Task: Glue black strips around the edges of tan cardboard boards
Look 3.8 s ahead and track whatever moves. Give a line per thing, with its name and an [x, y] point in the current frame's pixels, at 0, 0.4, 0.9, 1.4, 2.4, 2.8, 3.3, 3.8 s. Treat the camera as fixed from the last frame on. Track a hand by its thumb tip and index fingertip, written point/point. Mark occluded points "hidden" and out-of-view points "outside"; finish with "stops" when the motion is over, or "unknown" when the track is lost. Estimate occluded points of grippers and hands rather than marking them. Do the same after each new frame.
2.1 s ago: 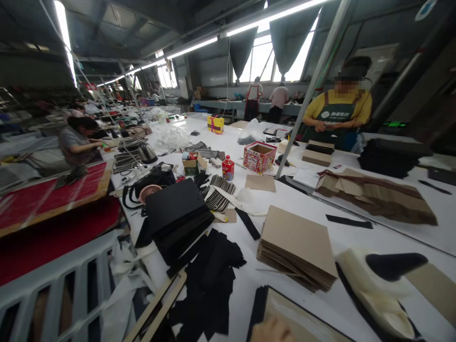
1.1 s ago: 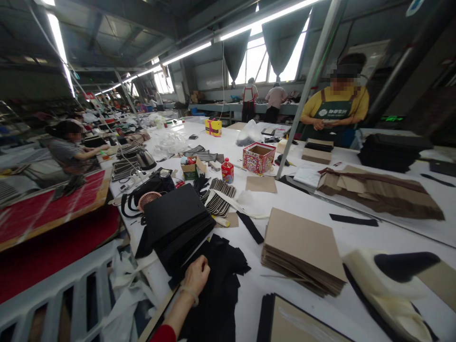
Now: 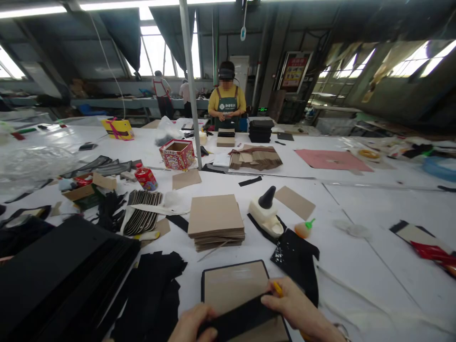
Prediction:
yellow-handled glue brush: [278, 288] [273, 270] [269, 263] [268, 264] hidden hidden hidden hidden
black fabric strip: [239, 318] [236, 282] [234, 274] [235, 273] hidden hidden [233, 274] [233, 274]
black rectangular panel: [50, 264] [50, 264] [50, 264] [50, 264] [50, 264] [49, 272] [147, 310] hidden
right hand: [263, 298]/[269, 297] [262, 273]/[267, 279] [261, 266]/[267, 272] [260, 264]/[267, 272] unknown

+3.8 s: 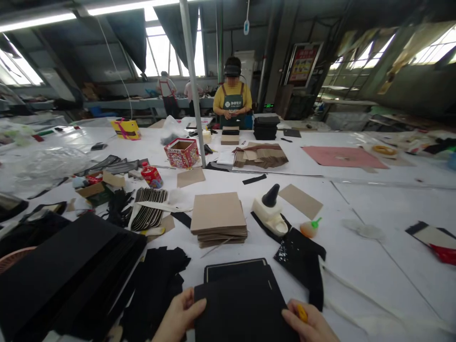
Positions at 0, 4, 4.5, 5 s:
yellow-handled glue brush: hidden [228, 185] [241, 213] [301, 232]

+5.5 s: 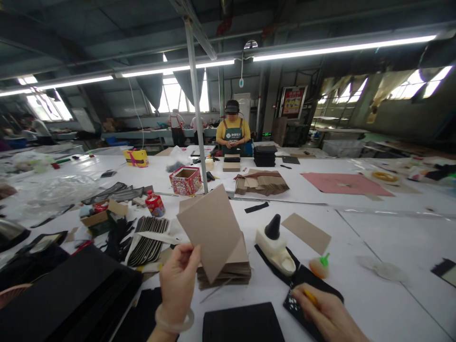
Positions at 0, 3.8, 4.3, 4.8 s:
yellow-handled glue brush: [310, 297] hidden hidden [272, 308]
tan cardboard board: [210, 230] outside outside outside
left hand: [199, 247]/[194, 247] outside outside outside

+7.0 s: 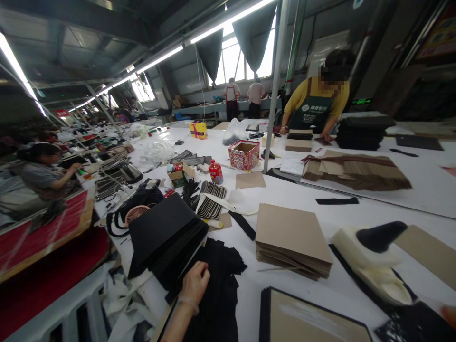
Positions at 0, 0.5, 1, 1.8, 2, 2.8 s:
yellow-handled glue brush: hidden [351, 330] outside outside outside outside
black fabric strip: hidden [269, 306] outside [317, 318] stops
left hand: [204, 269]/[208, 270] [255, 320]/[271, 318] outside/[293, 336] [288, 297]/[274, 303] [284, 294]/[274, 302] [279, 290]/[273, 302]

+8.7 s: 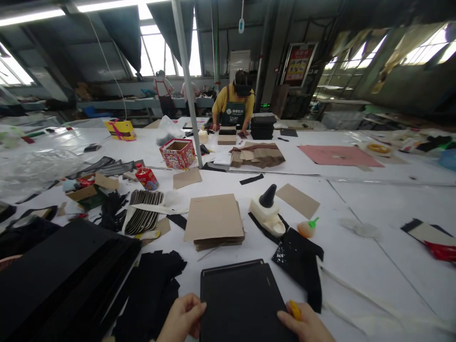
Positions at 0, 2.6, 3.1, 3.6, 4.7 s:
yellow-handled glue brush: [295, 310] [292, 229] [305, 237] [251, 212] [192, 211]
black rectangular panel: [242, 306] [236, 280] [236, 280] hidden hidden
right hand: [277, 310]/[287, 321] [289, 228]/[287, 231] [301, 234]/[300, 234] [258, 208]/[259, 207] [192, 199]/[196, 204]

